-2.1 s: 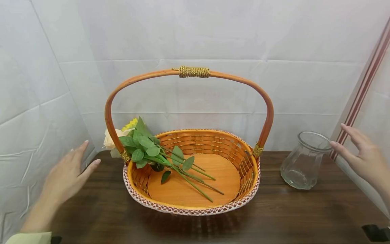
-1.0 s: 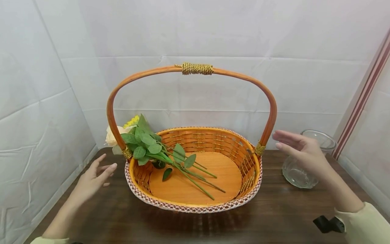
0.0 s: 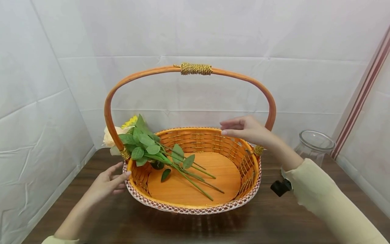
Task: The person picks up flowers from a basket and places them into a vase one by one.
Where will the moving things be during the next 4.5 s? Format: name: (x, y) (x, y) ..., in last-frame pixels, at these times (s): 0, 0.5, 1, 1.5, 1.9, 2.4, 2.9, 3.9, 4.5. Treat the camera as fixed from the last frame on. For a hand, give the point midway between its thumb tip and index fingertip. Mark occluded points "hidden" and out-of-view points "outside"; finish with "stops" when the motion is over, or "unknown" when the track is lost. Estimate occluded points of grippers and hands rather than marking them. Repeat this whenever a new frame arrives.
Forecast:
peach rose with leafy stem: (147, 144) (147, 144) (147, 144) (147, 144) (147, 144) (148, 141) (155, 135) (164, 125) (166, 126)
right hand: (216, 128) (189, 132) (169, 143) (165, 152) (167, 154) (168, 153) (175, 148) (185, 144) (189, 145)

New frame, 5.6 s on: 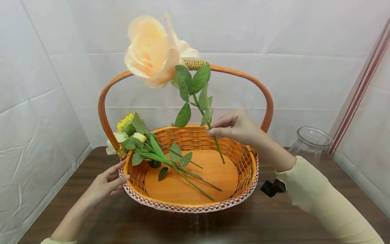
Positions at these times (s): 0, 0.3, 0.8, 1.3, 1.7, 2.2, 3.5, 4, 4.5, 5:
peach rose with leafy stem: (193, 94) (211, 87) (253, 73) (290, 66) (319, 59) (350, 55) (371, 81) (381, 79) outside (383, 85)
right hand: (205, 131) (216, 129) (239, 123) (263, 117) (283, 113) (308, 102) (356, 79) unknown

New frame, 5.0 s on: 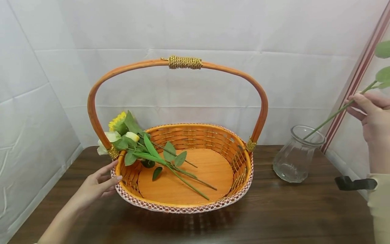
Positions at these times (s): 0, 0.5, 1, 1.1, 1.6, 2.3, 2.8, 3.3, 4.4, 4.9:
peach rose with leafy stem: (376, 83) (369, 84) (354, 89) (349, 90) (341, 96) (342, 99) (330, 103) (342, 100) (326, 102) (329, 110)
right hand: (342, 96) (328, 109) (318, 118) (317, 119) (314, 123) (311, 125) (310, 128) (310, 128) (303, 133) (305, 133)

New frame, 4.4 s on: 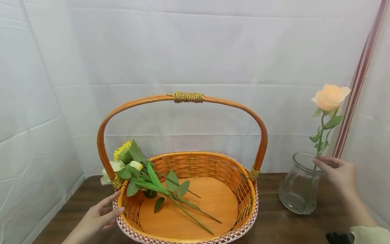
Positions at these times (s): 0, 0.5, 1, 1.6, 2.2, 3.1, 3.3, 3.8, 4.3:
peach rose with leafy stem: (323, 127) (328, 135) (336, 140) (334, 138) (335, 141) (339, 146) stops
right hand: (306, 158) (308, 158) (304, 157) (306, 156) (313, 156) (299, 151) (288, 149) (257, 146) (226, 142)

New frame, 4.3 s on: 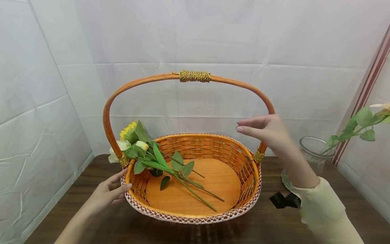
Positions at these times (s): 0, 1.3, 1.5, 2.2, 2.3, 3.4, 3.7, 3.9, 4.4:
pale yellow tulip: (166, 169) (166, 169) (166, 169) (166, 169) (166, 169) (168, 162) (170, 157) (172, 153) (181, 142)
right hand: (232, 126) (176, 156) (174, 163) (172, 174) (172, 175) (172, 167) (173, 163) (175, 159) (183, 149)

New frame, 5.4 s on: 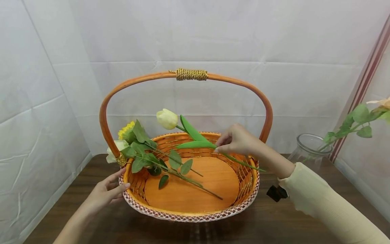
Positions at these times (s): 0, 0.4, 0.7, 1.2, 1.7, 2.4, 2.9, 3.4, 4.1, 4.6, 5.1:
pale yellow tulip: (208, 144) (220, 148) (229, 148) (245, 148) (260, 146) (289, 140) (309, 127) (323, 114) (357, 106) (369, 106) hidden
right hand: (211, 150) (221, 153) (229, 153) (243, 155) (256, 155) (278, 147) (295, 134) (307, 123) (337, 110) (359, 102) unknown

